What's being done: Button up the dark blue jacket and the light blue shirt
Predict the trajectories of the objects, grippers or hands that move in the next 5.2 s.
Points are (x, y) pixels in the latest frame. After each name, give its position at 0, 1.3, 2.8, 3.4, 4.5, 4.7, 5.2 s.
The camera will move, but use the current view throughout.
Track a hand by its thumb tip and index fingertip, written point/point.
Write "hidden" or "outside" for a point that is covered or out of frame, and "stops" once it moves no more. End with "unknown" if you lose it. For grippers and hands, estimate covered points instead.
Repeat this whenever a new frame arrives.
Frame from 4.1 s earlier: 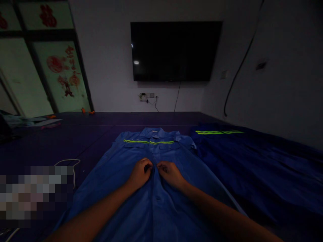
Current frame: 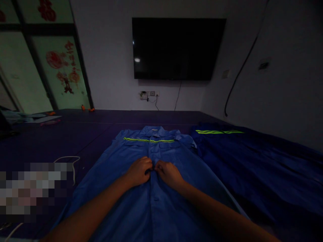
right hand: (157, 169)/(155, 170) (158, 171)/(155, 173) (158, 174)/(160, 179) (159, 175)/(155, 177) stops

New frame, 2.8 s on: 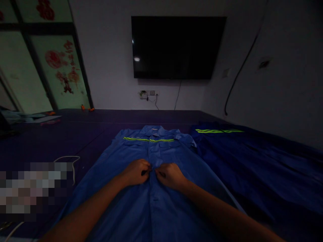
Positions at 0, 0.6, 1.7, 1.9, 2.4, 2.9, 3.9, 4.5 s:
left hand: (147, 174)/(152, 176) (147, 175)/(153, 174) (147, 174)/(151, 170) (148, 176)/(151, 174) (148, 177)/(150, 176) (145, 198)/(142, 196) (151, 203)/(154, 201) (153, 200)/(152, 198)
right hand: (158, 173)/(159, 178) (159, 174)/(155, 176) (157, 175)/(154, 176) (156, 176)/(154, 177) (157, 174)/(155, 177) (154, 200)/(160, 200) (164, 198)/(163, 197) (156, 195)/(158, 198)

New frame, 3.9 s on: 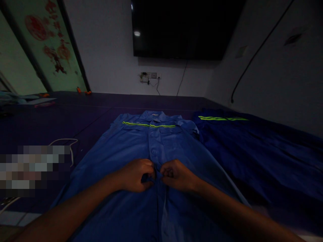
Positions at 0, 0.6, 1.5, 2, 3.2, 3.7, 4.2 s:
left hand: (151, 186)/(154, 184) (153, 183)/(152, 182) (145, 182)/(149, 185) (148, 185)/(149, 185) (149, 186)/(144, 182) (149, 186)/(145, 182) (149, 185)/(147, 179)
right hand: (164, 181)/(163, 181) (156, 179)/(158, 182) (158, 185)/(155, 185) (157, 185)/(155, 184) (162, 187)/(161, 192) (162, 190)/(164, 196) (157, 185)/(159, 186)

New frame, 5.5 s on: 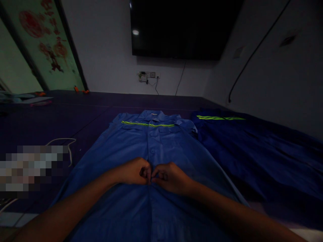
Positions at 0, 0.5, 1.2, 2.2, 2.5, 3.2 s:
left hand: (147, 184)/(150, 184) (148, 185)/(149, 184) (153, 188)/(148, 183) (147, 184)/(147, 184) (147, 184)/(146, 184) (148, 179)/(145, 180)
right hand: (155, 182)/(153, 180) (156, 179)/(153, 179) (157, 176)/(155, 177) (157, 182)/(152, 182) (157, 184)/(152, 181) (154, 180)/(161, 182)

